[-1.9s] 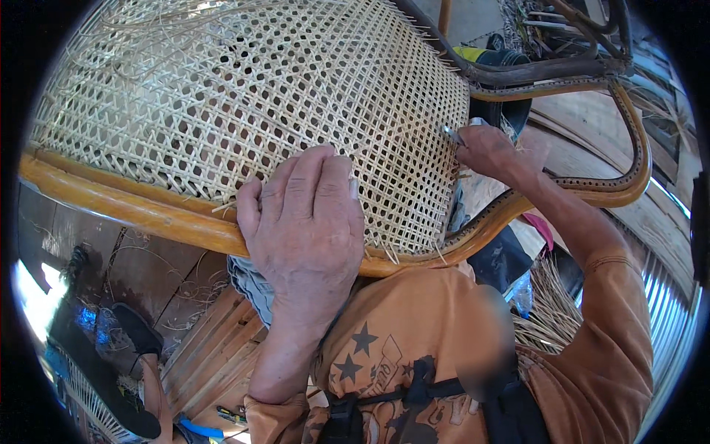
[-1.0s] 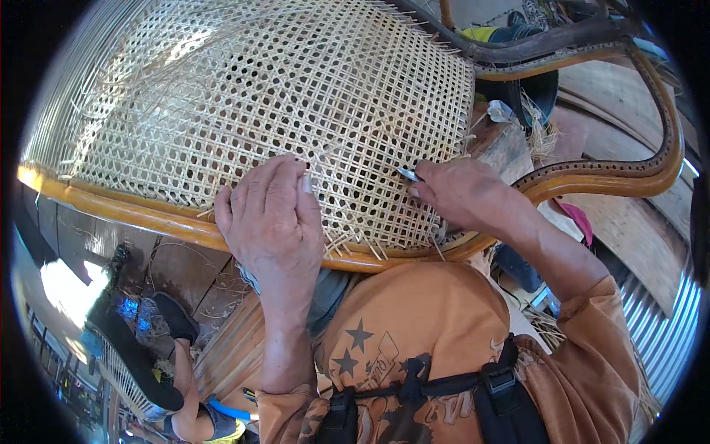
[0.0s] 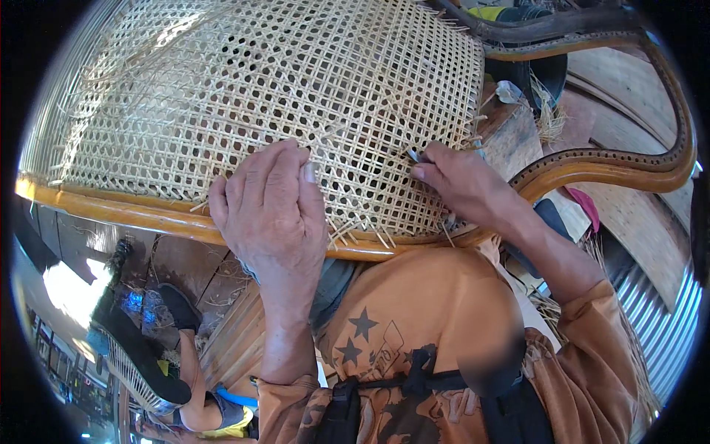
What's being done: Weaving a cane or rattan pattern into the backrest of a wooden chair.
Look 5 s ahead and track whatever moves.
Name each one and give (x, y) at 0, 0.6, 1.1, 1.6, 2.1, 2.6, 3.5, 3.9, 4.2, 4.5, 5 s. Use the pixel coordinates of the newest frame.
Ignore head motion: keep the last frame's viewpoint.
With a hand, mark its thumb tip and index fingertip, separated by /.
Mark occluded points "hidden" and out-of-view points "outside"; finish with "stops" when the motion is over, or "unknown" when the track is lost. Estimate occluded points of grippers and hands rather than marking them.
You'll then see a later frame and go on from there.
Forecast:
small knife with black wrapped handle: (433, 178) (468, 199) (452, 191) (461, 178) (458, 179) (472, 161) (462, 173) (458, 173) (452, 186) (449, 194) (507, 197)
left hand: (305, 170)/(298, 154) (398, 155)/(393, 145) (489, 54)/(469, 44) (399, 83)/(392, 85) (404, 154)/(410, 144) (377, 109)/(376, 103) (398, 136)/(407, 124) (392, 135)/(399, 125) (395, 134)/(404, 122) (398, 134)/(405, 121) (409, 144)/(406, 132)
right hand: (417, 167)/(435, 169) (451, 172)/(452, 177) (435, 168)/(438, 175) (434, 160)/(446, 164) (435, 158)/(444, 160) (442, 152)/(457, 156) (435, 154)/(443, 156) (431, 155)/(437, 156) (430, 159)/(437, 165) (428, 158)/(435, 168) (504, 162)/(497, 181)

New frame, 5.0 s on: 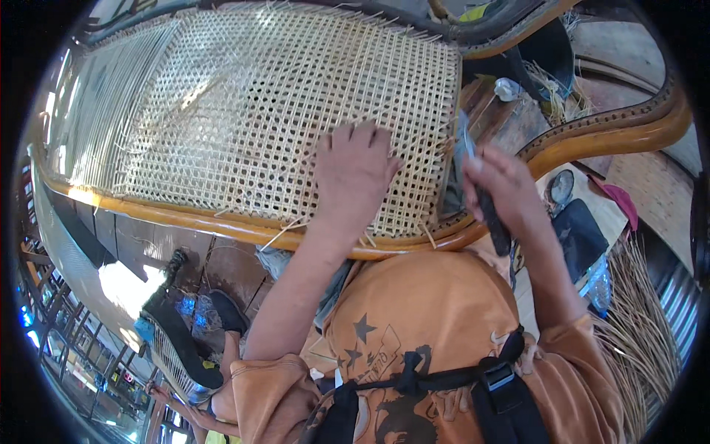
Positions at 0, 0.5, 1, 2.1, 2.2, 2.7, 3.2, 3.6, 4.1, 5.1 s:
small knife with black wrapped handle: (484, 193) (503, 232) (474, 232) (314, 278) (297, 292) (308, 254) (277, 269) (258, 257) (269, 239) (272, 236)
thin rattan strip: hidden hidden hidden (218, 121) (249, 168) (364, 212) (364, 205) (386, 160) (417, 141) (437, 140)
left hand: (389, 155)/(384, 145) (376, 159)/(367, 161) (266, 303)/(254, 279) (328, 260)/(323, 249) (304, 261)/(293, 248) (335, 256)/(331, 256) (303, 260)/(301, 258) (280, 247)/(281, 250) (284, 235)/(280, 241) (282, 236)/(277, 242)
right hand: (474, 158)/(472, 178) (493, 191)/(486, 202) (473, 210)/(463, 209) (229, 130)/(235, 133) (258, 155)/(258, 152) (416, 189)/(415, 179) (435, 159)/(434, 152) (443, 135)/(443, 129) (456, 118)/(456, 113) (466, 121)/(468, 118)

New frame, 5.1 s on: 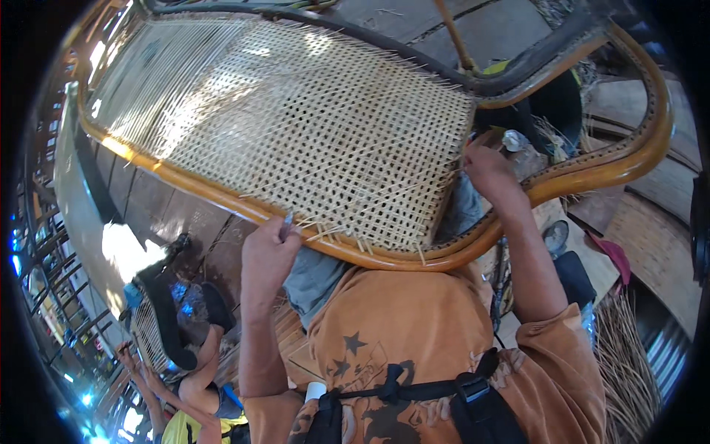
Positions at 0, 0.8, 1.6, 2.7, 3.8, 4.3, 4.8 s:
small knife with black wrapped handle: (284, 230) (284, 232) (409, 119) (411, 180) (414, 186) (405, 196) (407, 203)
thin rattan strip: (442, 178) (447, 167) (441, 121) hidden hidden hidden hidden
left hand: (293, 231)/(287, 236) (295, 231)/(288, 236) (413, 125)/(398, 132) (427, 183)/(422, 195) (429, 178)/(433, 190) (419, 189)/(413, 190) (427, 195)/(415, 201)
right hand: (469, 163)/(471, 161) (470, 160)/(472, 160) (451, 119)/(446, 101) (454, 138)/(450, 134) (451, 145)/(443, 135) (449, 151)/(440, 141) (450, 132)/(443, 129)

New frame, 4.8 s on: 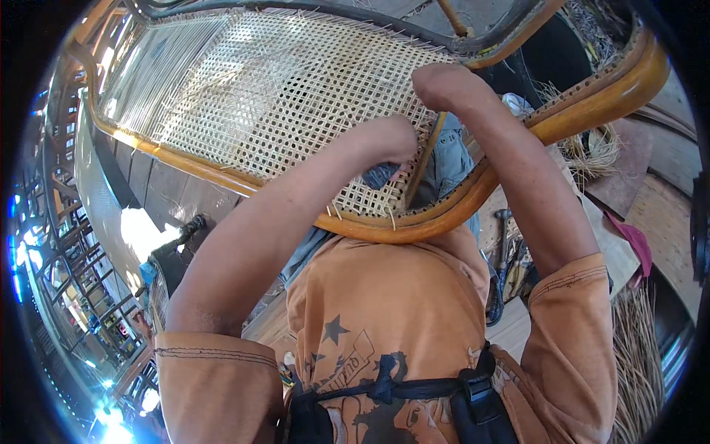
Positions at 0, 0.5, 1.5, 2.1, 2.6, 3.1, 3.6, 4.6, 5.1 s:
small knife with black wrapped handle: (386, 169) (395, 174) (363, 145) (402, 129) (350, 146) (366, 159) (381, 175) (379, 148) (348, 174)
thin rattan strip: hidden hidden hidden (419, 122) (390, 120) hidden hidden (419, 126) (423, 133)
left hand: (407, 160)/(394, 167) (399, 178)/(403, 173) (384, 133)/(364, 142) (404, 140)/(394, 142) (366, 135)/(356, 149) (387, 155)/(382, 166) (389, 166)/(393, 163) (385, 153)/(372, 162) (350, 175)/(344, 180)
right hand: (429, 94)/(423, 92) (434, 95)/(430, 92) (427, 116)/(421, 102) (433, 119)/(426, 111) (392, 122)/(397, 118) (429, 110)/(423, 109) (423, 116)/(416, 110) (428, 127)/(426, 119) (430, 132)/(428, 125)

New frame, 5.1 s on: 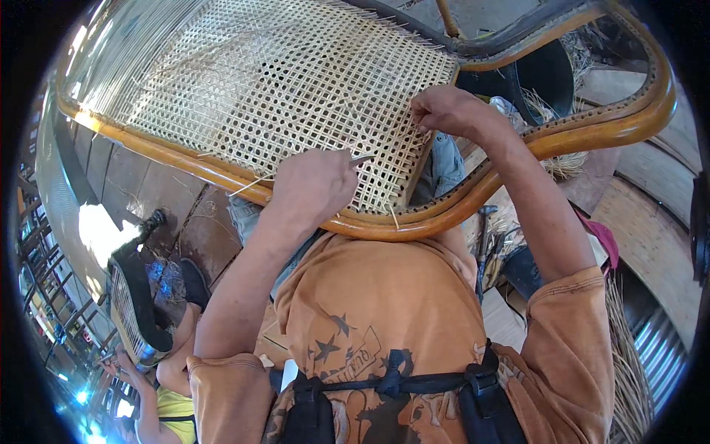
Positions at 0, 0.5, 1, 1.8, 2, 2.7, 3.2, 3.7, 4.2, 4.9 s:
small knife with black wrapped handle: (344, 166) (349, 164) (355, 171) (370, 193) (363, 205) (233, 283) (252, 291) (333, 241) (429, 250) (407, 270)
thin rattan strip: (417, 129) (424, 106) (455, 104) (449, 100) (433, 114) (297, 238) (325, 241) (419, 210) (527, 214) (488, 236)
metal cutting pliers: (493, 260) (493, 260) (493, 260) (493, 260) (493, 260) (493, 260) (493, 260) (493, 260) (493, 260) (456, 259)
left hand: (347, 168)/(338, 173) (359, 168)/(348, 179) (372, 174)/(361, 188) (369, 197)/(363, 199) (356, 209)/(348, 206) (246, 275)/(244, 271) (278, 265)/(274, 239) (365, 249)/(367, 245) (444, 257)/(443, 243) (419, 270)/(417, 255)
right hand: (425, 128)/(422, 121) (415, 87)/(431, 88) (454, 98)/(463, 106) (454, 105)/(461, 107) (437, 98)/(439, 92) (358, 209)/(358, 206) (379, 216)/(379, 212) (461, 214)/(457, 204) (466, 272)/(472, 262) (450, 269)/(457, 246)

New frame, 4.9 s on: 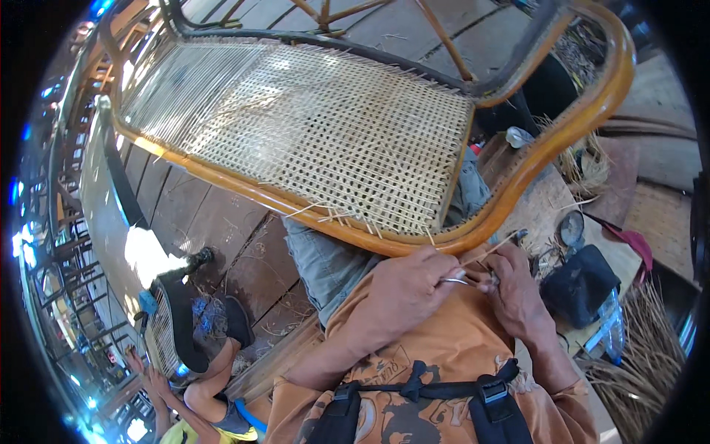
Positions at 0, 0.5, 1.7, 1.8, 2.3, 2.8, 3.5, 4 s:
small knife with black wrapped handle: (442, 277) hidden (277, 124) (352, 146) (365, 180) (312, 207) (313, 213) (315, 219)
thin rattan strip: (510, 238) (524, 248) (261, 157) (327, 200) (439, 112) (455, 151) (468, 158) (472, 161)
metal cutting pliers: (488, 272) (473, 289) hidden hidden hidden hidden hidden hidden
left hand: (452, 276)/(450, 263) (443, 285)/(443, 281) (317, 93)/(311, 102) (378, 146)/(370, 154) (405, 162)/(398, 169) (327, 209)/(318, 211) (322, 213)/(313, 220) (321, 218)/(310, 224)
right hand: (483, 281)/(487, 258) (461, 289)/(469, 273) (403, 128)/(393, 132) (398, 116)/(385, 121) (432, 128)/(420, 136) (458, 145)/(455, 141) (465, 157)/(467, 155) (470, 156)/(473, 156)

